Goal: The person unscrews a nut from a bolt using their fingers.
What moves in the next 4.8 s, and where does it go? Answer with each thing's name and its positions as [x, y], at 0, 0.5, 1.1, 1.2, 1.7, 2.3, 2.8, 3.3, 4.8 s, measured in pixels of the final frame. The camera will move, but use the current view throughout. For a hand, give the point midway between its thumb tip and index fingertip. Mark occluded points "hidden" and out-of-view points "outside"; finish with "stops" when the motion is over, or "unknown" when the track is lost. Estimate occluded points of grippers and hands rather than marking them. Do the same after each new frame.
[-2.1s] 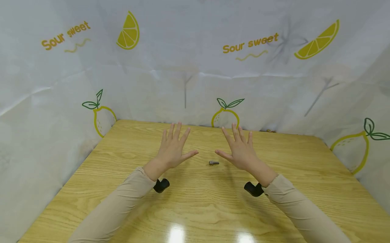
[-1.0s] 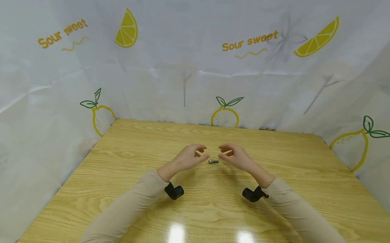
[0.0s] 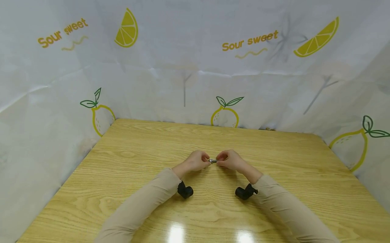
silver metal bolt: [213, 161] [213, 161] [212, 161] [212, 160] [209, 154] [205, 151] [202, 152] stops
small silver nut: [211, 161] [212, 161] [211, 161] [211, 160] [207, 154] [204, 151] [203, 152] [204, 152] hidden
left hand: [215, 162] [215, 163] [215, 162] [214, 161] [211, 155] [207, 151] stops
right hand: [221, 162] [221, 163] [220, 163] [220, 162] [217, 155] [213, 152] [209, 153] stops

